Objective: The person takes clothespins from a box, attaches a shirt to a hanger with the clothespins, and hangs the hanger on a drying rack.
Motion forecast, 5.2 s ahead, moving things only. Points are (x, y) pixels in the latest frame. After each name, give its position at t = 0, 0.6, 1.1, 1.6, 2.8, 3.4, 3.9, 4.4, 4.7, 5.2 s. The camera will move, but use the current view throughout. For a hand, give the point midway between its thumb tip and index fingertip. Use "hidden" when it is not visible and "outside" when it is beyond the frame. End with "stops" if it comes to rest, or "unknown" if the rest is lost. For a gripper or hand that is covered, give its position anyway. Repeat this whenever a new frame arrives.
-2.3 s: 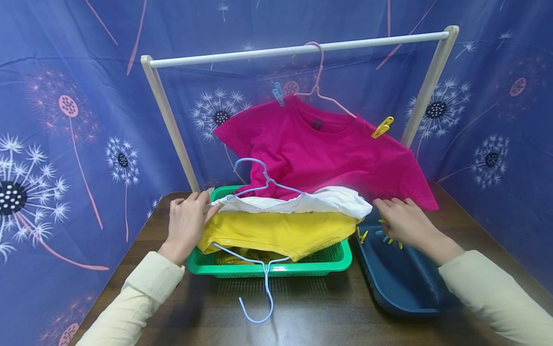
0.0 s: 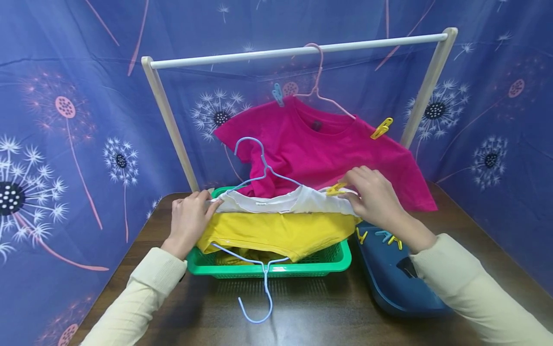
yellow clothespin: (335, 188) (328, 191) stops
left hand: (219, 202) (219, 203) (220, 203) (219, 202) (214, 204) (210, 204) stops
right hand: (351, 189) (340, 190) (340, 189) (340, 189) (346, 190) (374, 200) (384, 213) (380, 226) (376, 231) (371, 236)

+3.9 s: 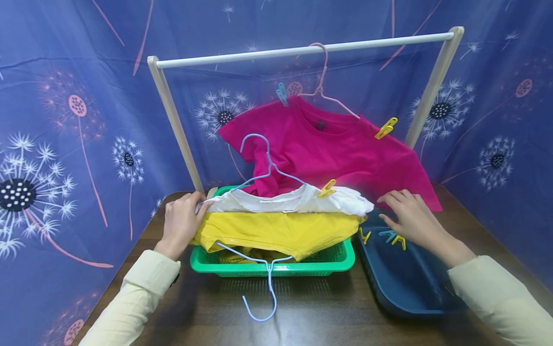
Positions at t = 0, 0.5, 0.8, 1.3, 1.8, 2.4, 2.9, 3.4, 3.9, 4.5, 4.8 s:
yellow clothespin: (365, 235) (365, 235) (365, 235) (365, 235) (367, 240) (369, 240) (370, 239) (376, 233) (384, 226) (380, 213) (377, 203)
right hand: (387, 213) (384, 226) (379, 231) (374, 236) (376, 238) (380, 240) (382, 241) (386, 236) (391, 229) (388, 216) (385, 206)

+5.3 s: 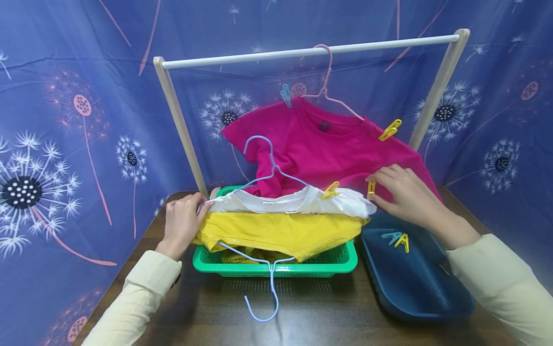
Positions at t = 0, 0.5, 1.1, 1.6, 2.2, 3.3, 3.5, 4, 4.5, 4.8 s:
white T-shirt on blue hanger: (294, 203) (293, 203) (294, 204) (281, 206) (306, 199) stops
yellow clothespin: (371, 189) (350, 175) (311, 175) (278, 190) (249, 199) (221, 191) (220, 191) hidden hidden hidden
right hand: (377, 192) (355, 180) (316, 179) (283, 196) (253, 201) (222, 189) (222, 188) (221, 188) (221, 191) (224, 192)

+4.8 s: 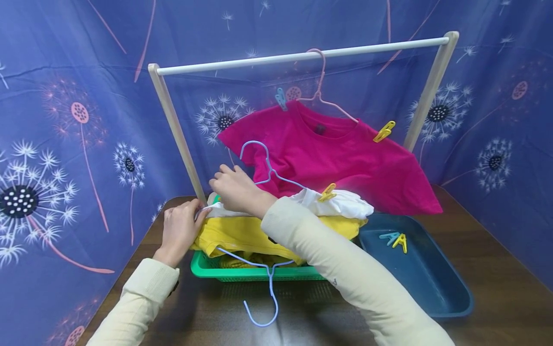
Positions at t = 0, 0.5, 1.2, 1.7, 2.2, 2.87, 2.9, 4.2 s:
white T-shirt on blue hanger: (305, 199) (305, 197) (306, 198) (275, 208) (289, 206) (289, 206) (289, 206) (278, 191)
yellow clothespin: (327, 192) (327, 192) (327, 192) (327, 192) (327, 192) (327, 192) (327, 192) (331, 158)
yellow clothespin: hidden hidden (225, 195) (225, 195) (225, 195) (225, 195) (225, 195) (223, 166)
right hand: (221, 195) (221, 194) (242, 202) (278, 192) (324, 185) (346, 204) (346, 205) (352, 172)

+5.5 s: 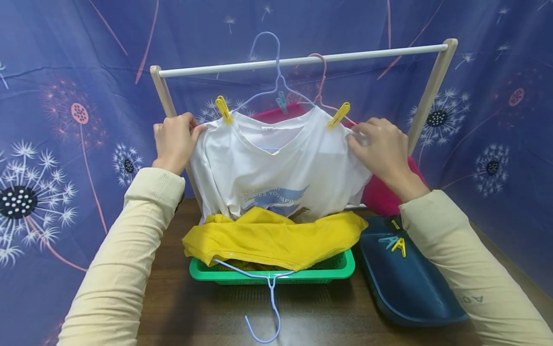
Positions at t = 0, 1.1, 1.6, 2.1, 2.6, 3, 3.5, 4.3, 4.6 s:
yellow clothespin: (340, 115) (339, 131) stops
yellow clothespin: (224, 110) (235, 125) (244, 122) stops
left hand: (203, 125) (218, 140) (214, 152) (205, 174) (209, 197) (212, 214) (212, 234) (212, 252) (210, 250)
right hand: (359, 130) (359, 147) (363, 151) (382, 156) (401, 178) (402, 201) (407, 226) (405, 241) (403, 242)

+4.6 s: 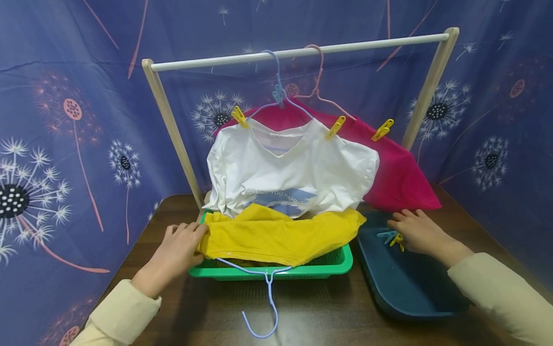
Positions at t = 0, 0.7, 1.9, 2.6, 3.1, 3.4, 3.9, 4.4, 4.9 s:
yellow clothespin: (397, 240) (397, 240) hidden hidden hidden hidden (383, 232) (375, 216) (365, 211)
left hand: (207, 247) (208, 244) (204, 228) (207, 225) (208, 220) stops
right hand: (402, 238) (401, 240) (397, 243) (392, 244) (391, 245) (388, 240) (385, 230) (381, 223) (373, 215)

